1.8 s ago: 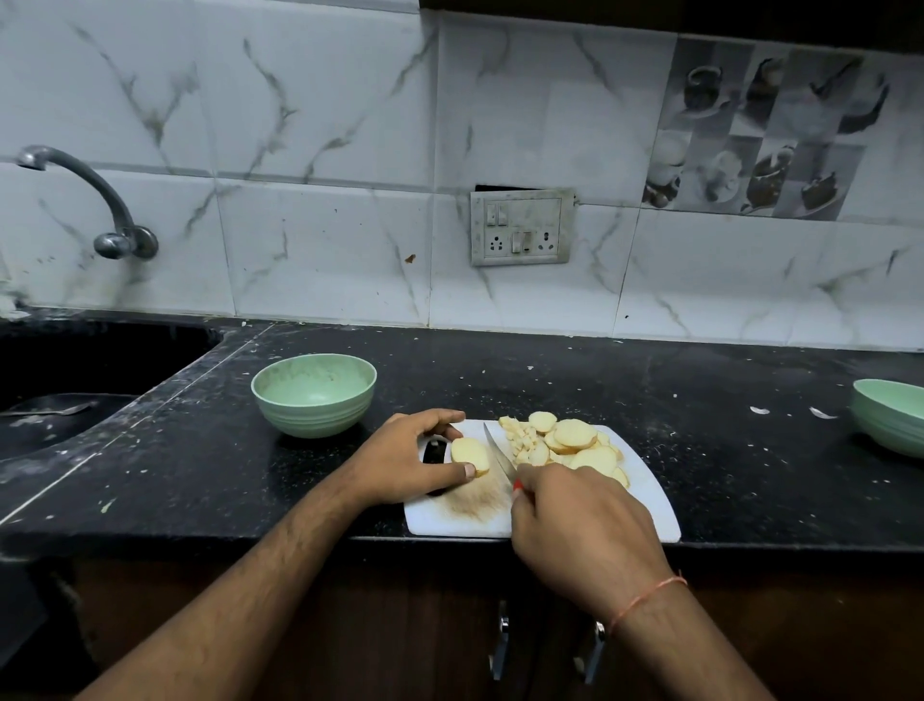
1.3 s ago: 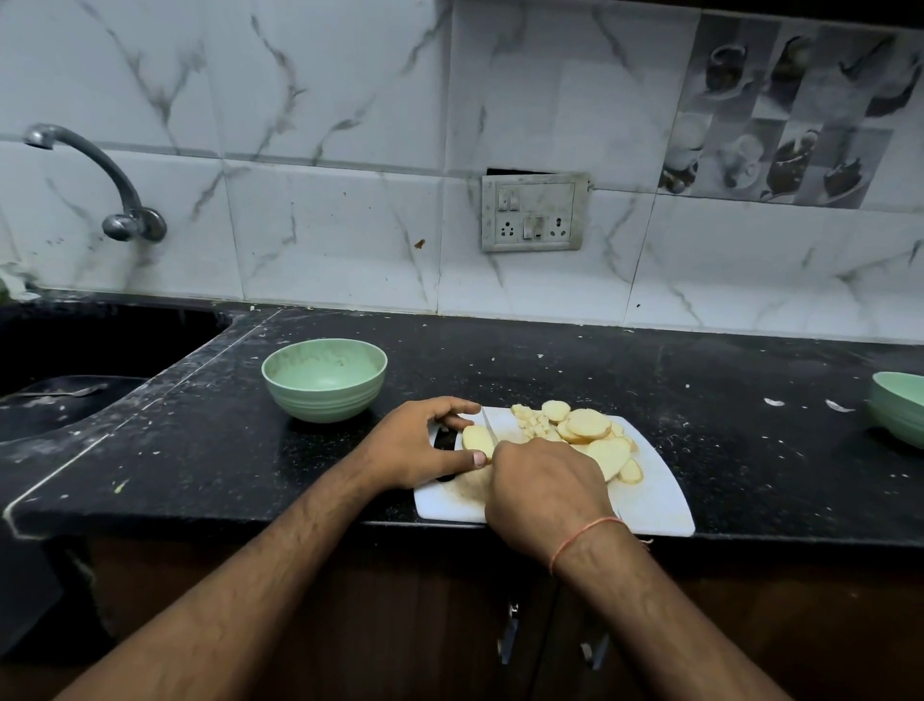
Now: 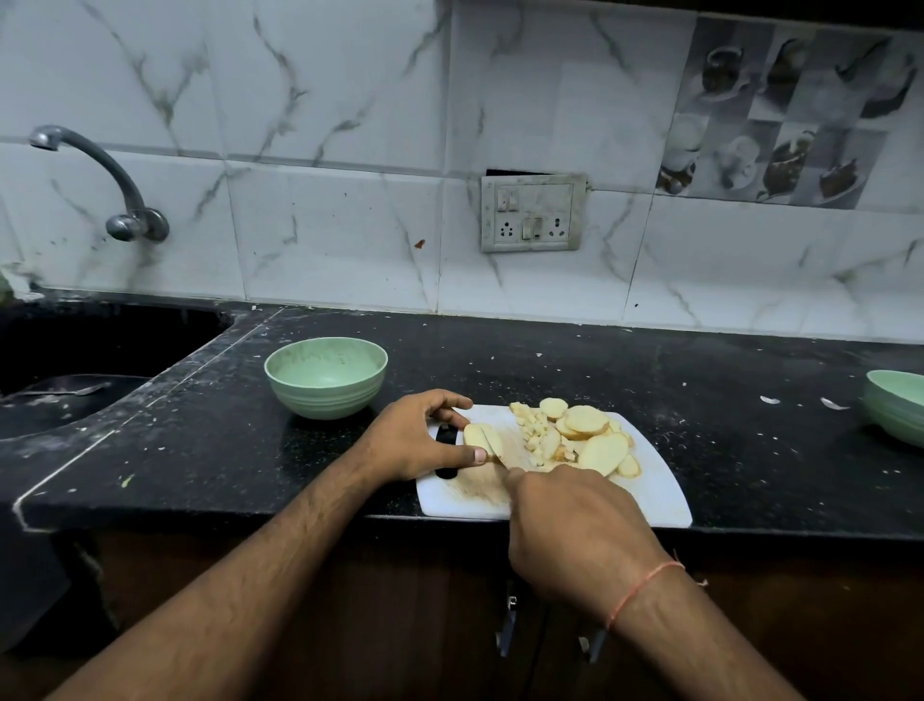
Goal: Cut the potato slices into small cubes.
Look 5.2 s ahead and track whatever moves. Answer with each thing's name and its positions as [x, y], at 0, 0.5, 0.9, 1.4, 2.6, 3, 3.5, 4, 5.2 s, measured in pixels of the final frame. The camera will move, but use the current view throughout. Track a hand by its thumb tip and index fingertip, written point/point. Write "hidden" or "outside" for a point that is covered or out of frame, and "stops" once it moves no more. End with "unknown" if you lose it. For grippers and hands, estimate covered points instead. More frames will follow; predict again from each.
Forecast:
knife with orange-red handle: [504, 463] [500, 441] [495, 441] [496, 446] [493, 429] [495, 428] [495, 435] [515, 460] [493, 456]
left hand: [482, 458]/[472, 408] [480, 459]/[472, 407] [477, 458]/[471, 410] [480, 459]/[471, 411] [492, 453]/[489, 421] [493, 451]/[495, 428] [494, 449]/[489, 433] [494, 449]/[488, 434] [482, 450]/[472, 421]
right hand: [514, 499]/[506, 475] [515, 462]/[511, 468] [511, 476]/[503, 470] [507, 492]/[501, 477] [506, 450]/[504, 444] [504, 449]/[504, 449] [509, 467]/[504, 461] [532, 489]/[525, 475] [504, 494]/[498, 472]

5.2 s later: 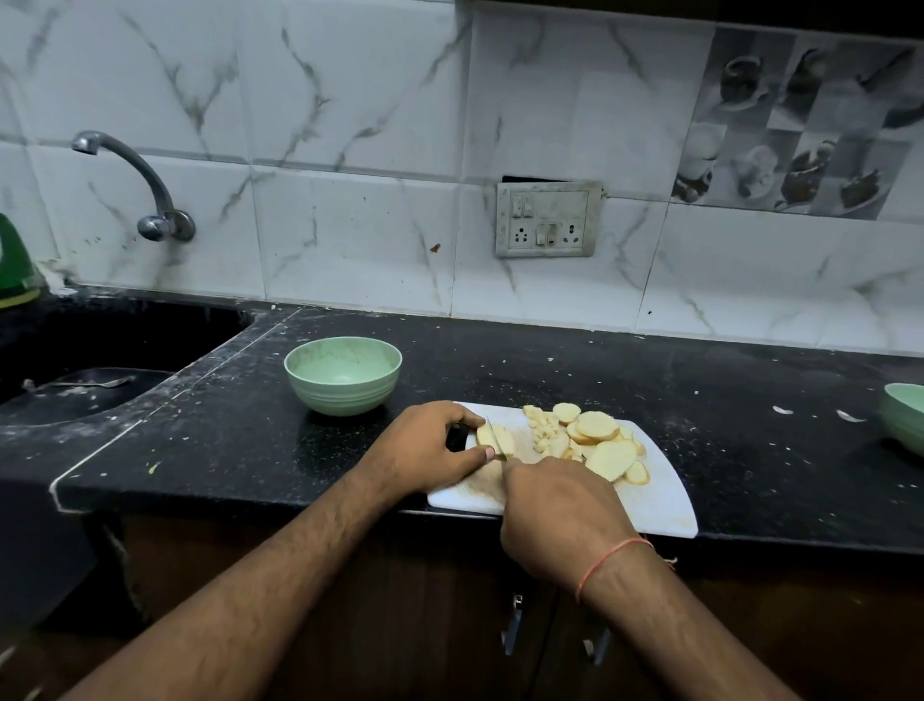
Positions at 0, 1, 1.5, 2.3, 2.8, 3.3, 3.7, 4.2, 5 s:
knife with orange-red handle: [502, 455] [498, 453] [499, 445] [496, 463] [498, 446] [495, 441] [498, 439] [489, 435] [490, 441]
right hand: [513, 492]/[508, 471] [510, 489]/[502, 458] [508, 468]/[505, 463] [506, 499]/[498, 456] [512, 472]/[508, 467] [507, 471]/[501, 460] [509, 459]/[507, 456] [501, 464]/[498, 448] [502, 481]/[495, 450]

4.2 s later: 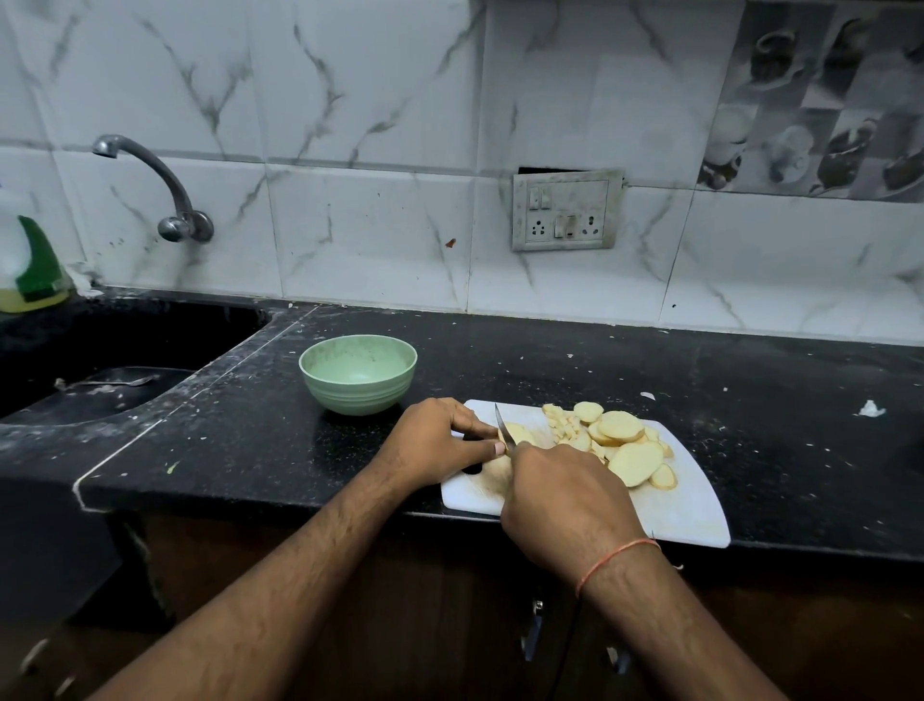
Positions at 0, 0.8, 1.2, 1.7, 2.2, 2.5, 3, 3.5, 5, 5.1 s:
knife with orange-red handle: [507, 437] [507, 442] [512, 467] [570, 485] [578, 484] [580, 487] [578, 479] [565, 478] [569, 472] [568, 470]
left hand: [501, 450]/[499, 433] [502, 450]/[503, 433] [503, 448]/[508, 433] [500, 433]/[497, 418] [530, 445]/[520, 427] [514, 440]/[539, 425] [480, 434]/[504, 410] [483, 428]/[497, 417] [523, 449]/[522, 417] [521, 443]/[518, 414]
right hand: [519, 467]/[516, 449] [520, 485]/[512, 452] [526, 509]/[519, 468] [592, 512]/[579, 467] [599, 515]/[587, 463] [600, 511]/[589, 467] [602, 513]/[592, 492] [584, 511]/[576, 506] [583, 494]/[579, 496] [583, 490]/[579, 493]

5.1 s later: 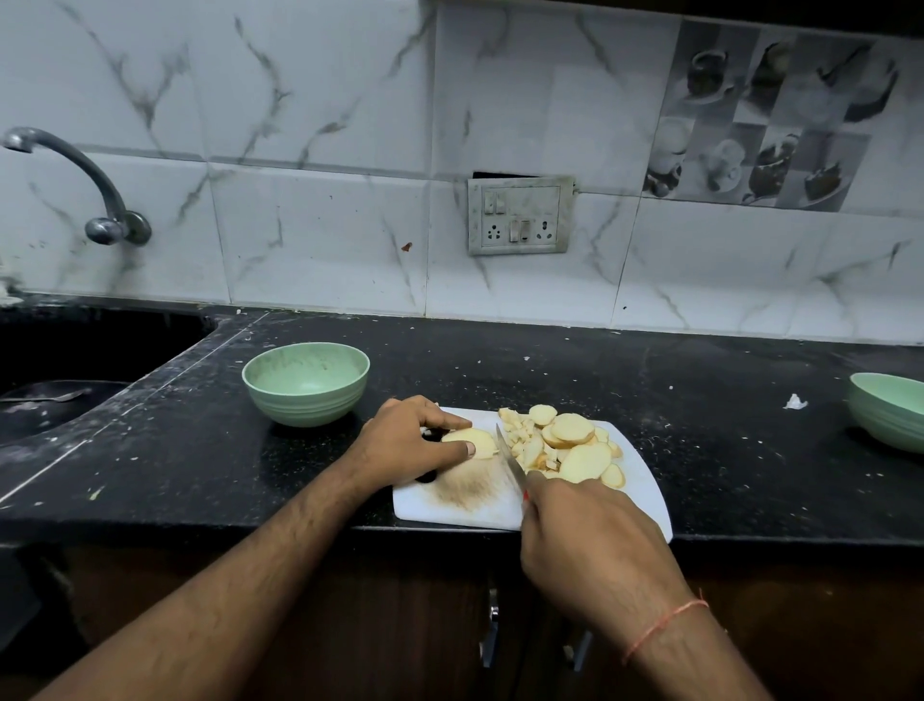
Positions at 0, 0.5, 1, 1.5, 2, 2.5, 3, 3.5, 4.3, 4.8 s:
knife with orange-red handle: [518, 476] [484, 436] [501, 458] [477, 434] [494, 453] [469, 432] [481, 449] [461, 446] [455, 433] [478, 468]
left hand: [475, 449]/[473, 420] [475, 451]/[470, 425] [473, 449]/[462, 424] [470, 449]/[462, 429] [463, 447]/[459, 430] [460, 450]/[454, 430] [456, 450]/[452, 432] [456, 448]/[450, 430] [452, 450]/[448, 436] [454, 450]/[448, 438]
right hand: [532, 495]/[530, 498] [498, 471]/[494, 462] [521, 490]/[512, 459] [480, 469]/[474, 451] [515, 488]/[507, 484] [476, 468]/[471, 460] [498, 485]/[490, 475] [467, 493]/[463, 471] [463, 468]/[459, 457] [501, 504]/[494, 490]

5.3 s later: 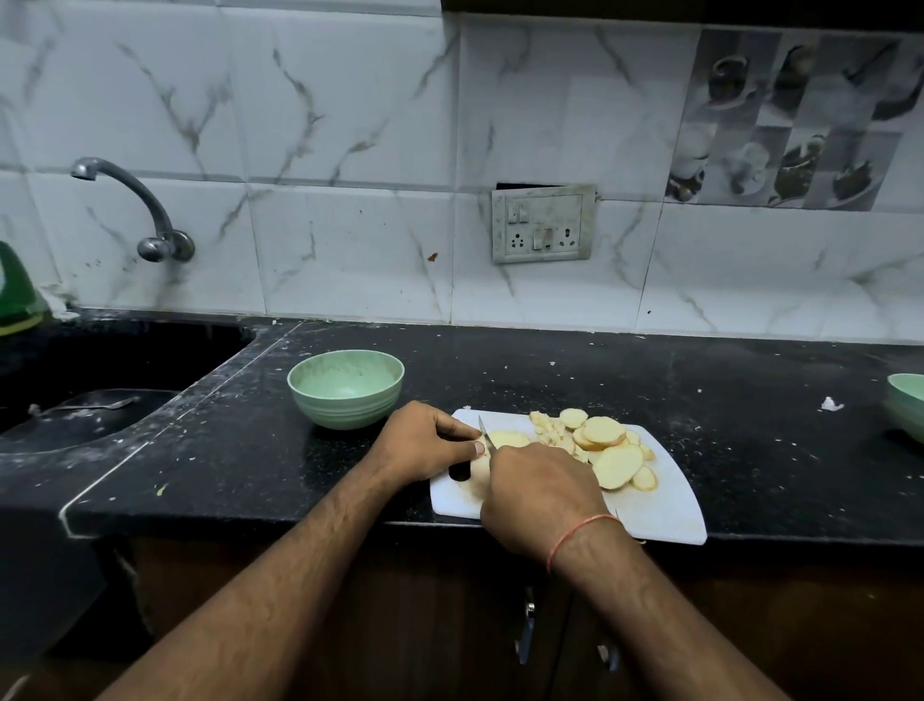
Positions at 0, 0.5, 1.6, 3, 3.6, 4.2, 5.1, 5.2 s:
knife with orange-red handle: [488, 441] [511, 476] [563, 448] [556, 455] [526, 476] [517, 473] [559, 440] [565, 423]
left hand: [480, 450]/[478, 437] [483, 449]/[476, 444] [491, 447]/[489, 432] [478, 415]/[481, 409] [487, 455]/[493, 417] [489, 457]/[492, 421] [469, 435]/[484, 410] [459, 431]/[474, 399]
right hand: [501, 477]/[495, 464] [537, 512]/[527, 481] [588, 461]/[562, 447] [573, 468]/[557, 449] [543, 491]/[541, 501] [529, 485]/[520, 482] [577, 453]/[548, 428] [594, 443]/[567, 416]

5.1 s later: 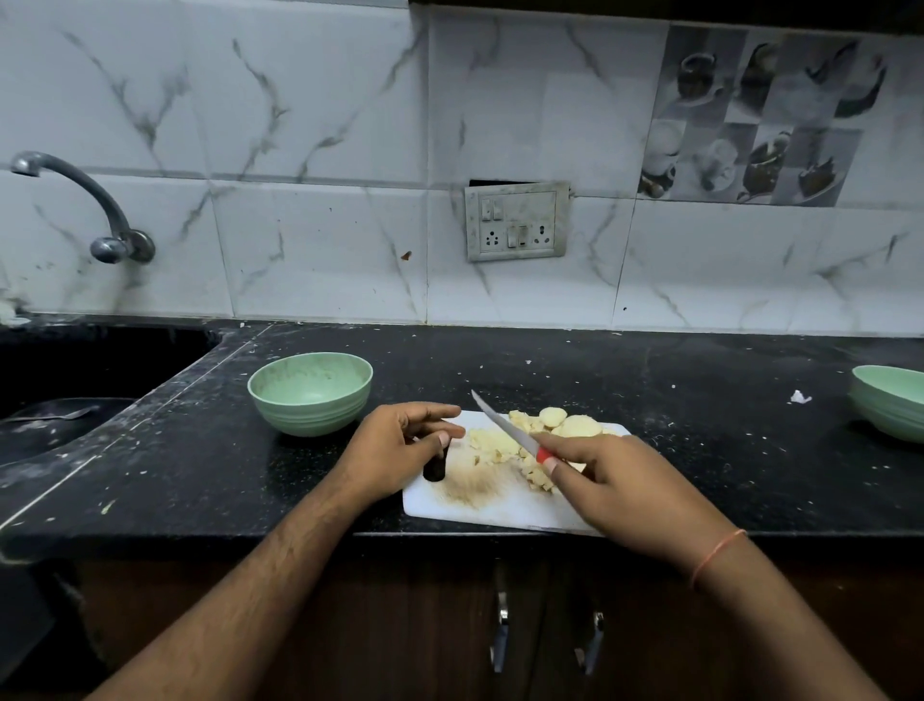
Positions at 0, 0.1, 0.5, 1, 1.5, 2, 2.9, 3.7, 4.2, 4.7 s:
knife with orange-red handle: [528, 442] [535, 424] [542, 430] [540, 432] [539, 432] [540, 431] [549, 423] [610, 400] stops
stack of potato slices: [491, 444] [491, 444] [491, 444] [491, 444] [491, 444] [491, 444] [491, 444] [490, 442] [510, 452] [510, 452]
left hand: [440, 438]/[455, 412] [430, 434]/[445, 401] [439, 447]/[451, 408] [437, 442]/[436, 449] [441, 428]/[445, 429] [441, 442]/[452, 434] [457, 437]/[474, 423] [463, 422]/[478, 404] [513, 416]/[526, 410] [527, 406]/[566, 394]
right hand: [547, 455]/[517, 430] [564, 444]/[537, 417] [563, 444]/[542, 422] [560, 444]/[539, 426] [562, 447]/[541, 429] [557, 440]/[538, 425] [569, 435]/[548, 419] [627, 415]/[596, 399] [626, 415]/[596, 398] [632, 413]/[603, 395]

